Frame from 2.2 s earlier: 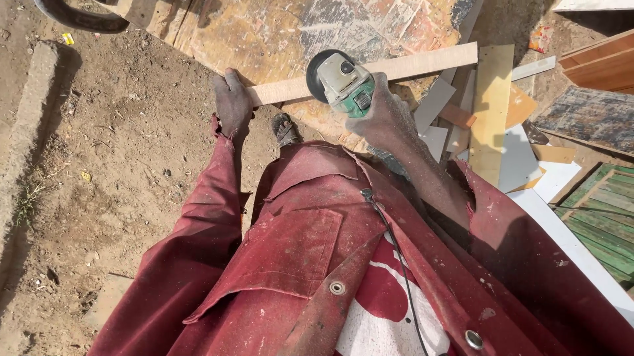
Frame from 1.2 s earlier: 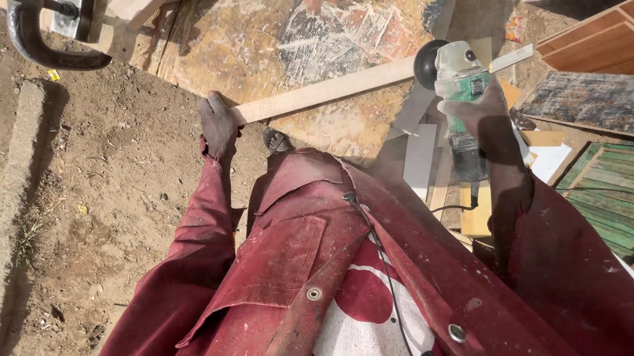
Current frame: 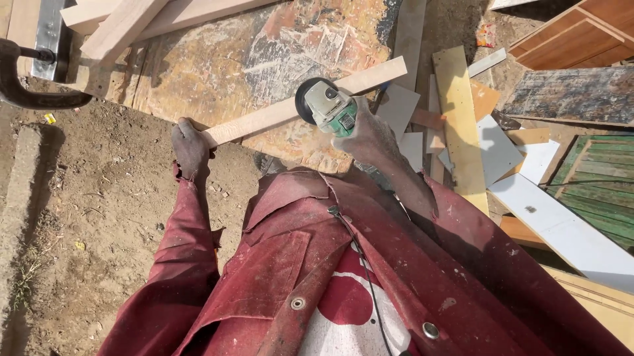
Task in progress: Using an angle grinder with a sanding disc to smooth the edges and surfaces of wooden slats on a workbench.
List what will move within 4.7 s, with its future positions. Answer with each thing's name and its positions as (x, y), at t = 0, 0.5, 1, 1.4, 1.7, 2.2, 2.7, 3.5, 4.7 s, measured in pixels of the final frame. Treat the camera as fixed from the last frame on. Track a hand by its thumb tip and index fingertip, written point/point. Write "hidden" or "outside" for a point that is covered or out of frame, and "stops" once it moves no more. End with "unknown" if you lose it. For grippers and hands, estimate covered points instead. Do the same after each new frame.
green angle grinder: (341, 119) (433, 124) (301, 144) (395, 114) (298, 132) (394, 112) (423, 115) (333, 127) (362, 124)
pale wooden slat: (300, 105) (319, 110) (314, 111) (313, 112) (314, 107) (315, 109) (312, 111) (316, 106) (311, 106)
left hand: (182, 118)/(204, 128) (191, 130)/(191, 136) (198, 140)/(210, 136) (202, 139)/(211, 135) (200, 136)/(212, 132) (201, 136)/(209, 135) (201, 137)/(211, 136) (199, 136)/(206, 135) (200, 131)/(208, 131)
right hand: (333, 140)/(352, 98) (404, 137)/(431, 118) (306, 162)/(316, 121) (374, 130)/(391, 102) (297, 157)/(308, 118) (376, 127)/(389, 102) (409, 131)/(425, 106) (322, 149)/(333, 115) (350, 141)/(364, 109)

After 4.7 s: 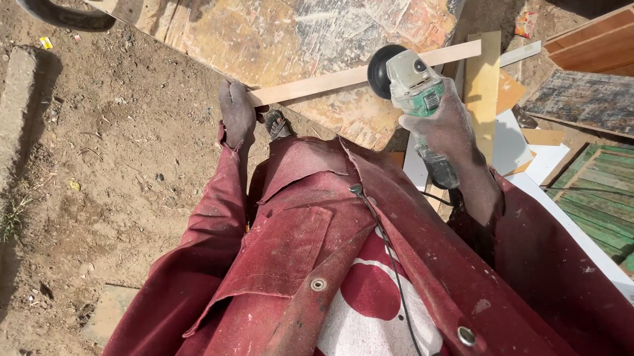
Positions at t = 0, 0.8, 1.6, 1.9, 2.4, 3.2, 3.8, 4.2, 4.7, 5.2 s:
green angle grinder: (422, 103) (494, 93) (354, 118) (455, 103) (390, 97) (434, 101) (407, 103) (489, 95) (489, 94) (364, 101)
left hand: (239, 85)/(246, 86) (233, 89)/(238, 90) (240, 92)/(246, 97) (236, 92)/(238, 95) (243, 93)/(247, 97) (253, 84)/(257, 91) (250, 87)/(255, 96) (238, 89)/(243, 97) (246, 87)/(252, 95) (231, 86)/(242, 93)
right hand: (407, 119)/(426, 87) (478, 107)/(481, 87) (345, 141)/(361, 104) (438, 118)/(458, 94) (382, 120)/(401, 81) (426, 121)/(442, 97) (398, 126)/(416, 94) (469, 105)/(490, 84) (469, 105)/(489, 85) (361, 124)/(374, 90)

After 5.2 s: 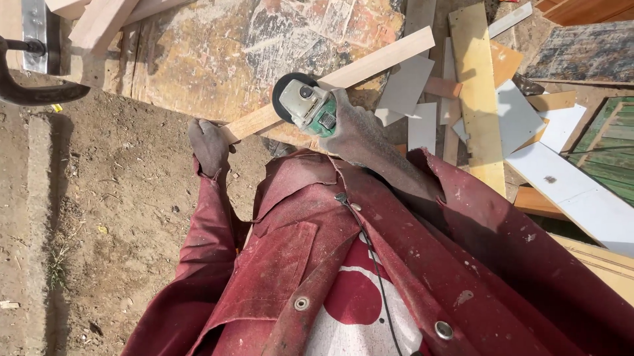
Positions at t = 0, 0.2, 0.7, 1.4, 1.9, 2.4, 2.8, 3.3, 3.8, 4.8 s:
green angle grinder: (320, 117) (383, 94) (442, 102) (437, 95) (362, 107) (367, 103) (446, 96) (412, 96) (460, 102) (315, 134)
pale wooden slat: (325, 87) (323, 89) (322, 98) (324, 96) (324, 97) (325, 96) (318, 95) (321, 92) (302, 88) (312, 102)
left hand: (205, 122)/(217, 126) (205, 123)/(218, 127) (209, 125)/(215, 131) (205, 123)/(217, 120) (201, 124)/(212, 119) (200, 125)/(209, 121) (199, 125)/(210, 119) (200, 124)/(210, 119) (208, 131)/(206, 144) (191, 145)/(209, 148)
right hand: (319, 140)/(329, 104) (373, 119)/(392, 85) (419, 117)/(443, 83) (418, 109)/(435, 83) (349, 130)/(368, 96) (366, 130)/(381, 97) (431, 119)/(452, 82) (403, 125)/(426, 97) (437, 125)/(465, 100) (313, 161)/(325, 119)

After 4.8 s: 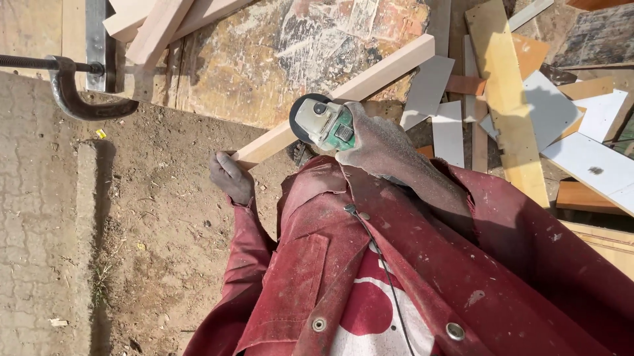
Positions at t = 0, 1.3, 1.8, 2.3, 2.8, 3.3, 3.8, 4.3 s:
green angle grinder: (337, 130) (418, 82) (431, 95) (366, 118) (477, 90) (349, 127) (546, 93) (533, 114)
pale wooden slat: (331, 104) (330, 100) (329, 89) (337, 104) (330, 100) (335, 100) (340, 98) (331, 14)
left hand: (218, 153)/(235, 155) (226, 159)/(243, 171) (227, 149)/(241, 158) (236, 157)/(249, 169) (241, 147)/(239, 146) (240, 150)/(253, 169) (253, 127)/(230, 132) (333, 50)/(324, 38)
right hand: (337, 156)/(345, 116) (409, 105)/(425, 66) (412, 117)/(434, 84) (366, 144)/(374, 98) (458, 107)/(477, 77) (351, 152)/(352, 110) (514, 102)/(536, 75) (510, 122)/(542, 86)

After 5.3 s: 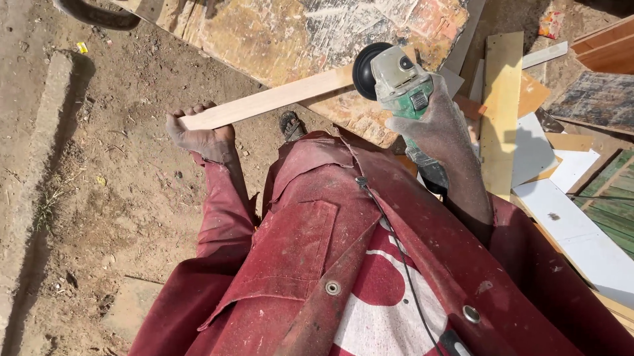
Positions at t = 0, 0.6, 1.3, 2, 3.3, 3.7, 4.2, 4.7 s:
green angle grinder: (410, 102) (454, 78) (448, 79) (408, 86) (359, 90) (510, 110) (363, 109) (426, 104)
pale wooden slat: (292, 92) (325, 77) (325, 77) (328, 77) (327, 80) (332, 77) (326, 93) (330, 91)
left hand: (170, 114)/(177, 111) (203, 92)/(211, 94) (204, 82)/(214, 85) (204, 76)/(213, 79) (204, 71)/(211, 75) (207, 73)/(214, 78) (214, 91)/(218, 98) (220, 85)/(228, 94)
right hand: (394, 121)/(417, 89) (433, 95)/(463, 66) (434, 97)/(460, 70) (397, 112)/(419, 82) (354, 117)/(373, 83) (485, 119)/(510, 103) (357, 136)/(376, 96) (405, 119)/(434, 93)

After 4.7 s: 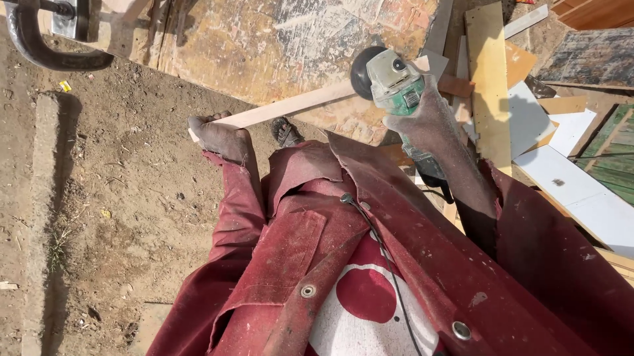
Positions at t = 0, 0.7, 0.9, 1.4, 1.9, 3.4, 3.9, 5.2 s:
green angle grinder: (404, 101) (392, 106) (361, 105) (367, 103) (441, 118) (436, 105) (408, 105) (393, 107)
left hand: (200, 112)/(209, 119) (204, 107)/(208, 115) (197, 107)/(202, 112) (198, 105)/(204, 113) (208, 118)/(207, 117) (204, 113)/(207, 119) (201, 115)/(204, 119) (200, 127)/(205, 122)
right hand: (385, 119)/(411, 89) (380, 129)/(401, 96) (352, 131)/(370, 94) (359, 131)/(378, 98) (423, 137)/(445, 108) (420, 124)/(444, 98) (395, 127)/(415, 94) (380, 131)/(399, 94)

